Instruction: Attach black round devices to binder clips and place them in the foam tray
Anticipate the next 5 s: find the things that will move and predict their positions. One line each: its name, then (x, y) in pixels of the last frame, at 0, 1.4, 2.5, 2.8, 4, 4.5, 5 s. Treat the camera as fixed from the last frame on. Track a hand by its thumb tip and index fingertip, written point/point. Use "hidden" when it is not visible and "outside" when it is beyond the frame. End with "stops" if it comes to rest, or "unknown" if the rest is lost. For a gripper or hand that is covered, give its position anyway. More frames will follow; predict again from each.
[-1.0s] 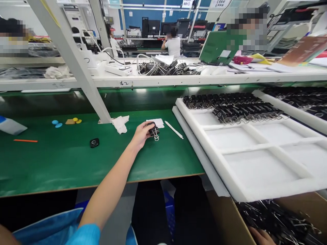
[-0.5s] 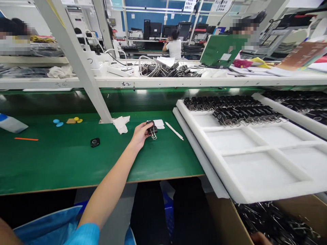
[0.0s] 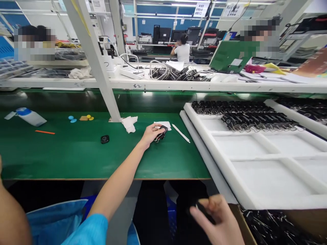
black rounded device: (162, 130) (167, 141) (233, 114) (230, 116) hidden hidden hidden
black rounded device: (105, 140) (105, 140) (104, 137) (109, 136) (174, 132) stops
black binder clip: (159, 137) (161, 139) (227, 113) (224, 114) hidden hidden hidden
black binder clip: (204, 212) (174, 143) (236, 119) (233, 120) hidden hidden hidden
left hand: (167, 129)/(163, 126) (171, 143)/(172, 138) (111, 135)/(103, 136) (116, 134)/(109, 132) (179, 135)/(175, 132) (176, 130)/(170, 128) (177, 130)/(173, 128)
right hand: (193, 204)/(208, 210) (180, 141)/(174, 142) (231, 121)/(239, 122) (228, 121)/(234, 123) outside unknown

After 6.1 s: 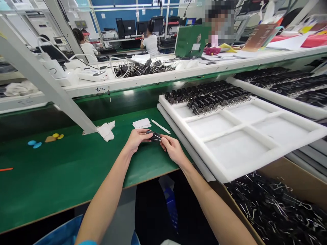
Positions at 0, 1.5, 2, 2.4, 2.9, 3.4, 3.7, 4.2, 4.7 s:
black rounded device: (150, 135) (148, 128) (148, 128) (150, 129) (145, 131) (149, 137) (148, 141) (149, 143) (150, 152)
black binder clip: (156, 137) (145, 135) (145, 134) (144, 131) (138, 132) (142, 136) (141, 139) (142, 140) (143, 150)
black binder clip: hidden hidden hidden hidden (154, 142) (159, 143) (156, 143) (156, 143) (158, 153)
left hand: (155, 134)/(152, 131) (152, 129)/(149, 125) (152, 129)/(150, 125) (153, 132)/(150, 127) (146, 129)/(146, 126) (151, 137)/(152, 133) (149, 142)/(151, 138) (151, 143)/(154, 140) (147, 139)/(153, 134)

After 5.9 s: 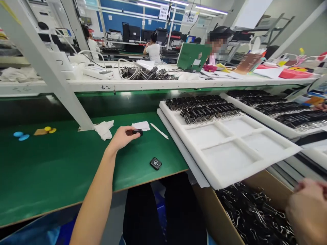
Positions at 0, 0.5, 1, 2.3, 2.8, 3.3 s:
black rounded device: (137, 132) (145, 133) (144, 134) (145, 135) (147, 131) (149, 131)
black binder clip: hidden hidden hidden (283, 216) (176, 185) (160, 138)
left hand: (141, 135)/(140, 133) (147, 136)/(146, 135) (148, 136)/(147, 135) (147, 136)/(146, 135) (149, 134)/(146, 129) (150, 132)/(147, 127)

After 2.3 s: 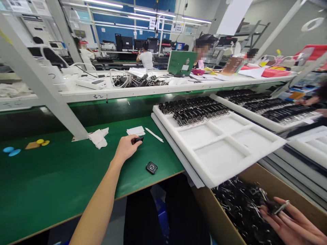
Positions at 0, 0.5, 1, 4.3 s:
black binder clip: (273, 207) (168, 187) (153, 141) (133, 141)
left hand: (141, 141)/(140, 140) (143, 138)/(139, 134) (143, 137)/(140, 131) (146, 141)/(143, 137)
right hand: (276, 208)/(268, 195) (167, 198)/(167, 194) (157, 137)/(156, 135) unknown

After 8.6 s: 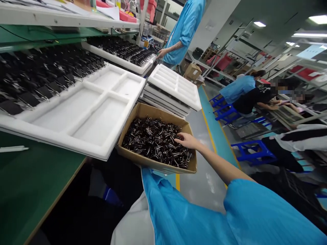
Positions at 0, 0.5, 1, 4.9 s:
right hand: (175, 137)/(176, 134) (166, 135)/(170, 137) unknown

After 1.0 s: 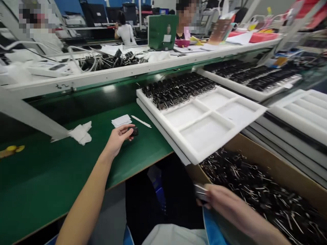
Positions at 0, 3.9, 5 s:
black binder clip: hidden (141, 132) (137, 127)
left hand: (135, 130)/(135, 126) (133, 138)/(132, 130) (134, 132)/(133, 126)

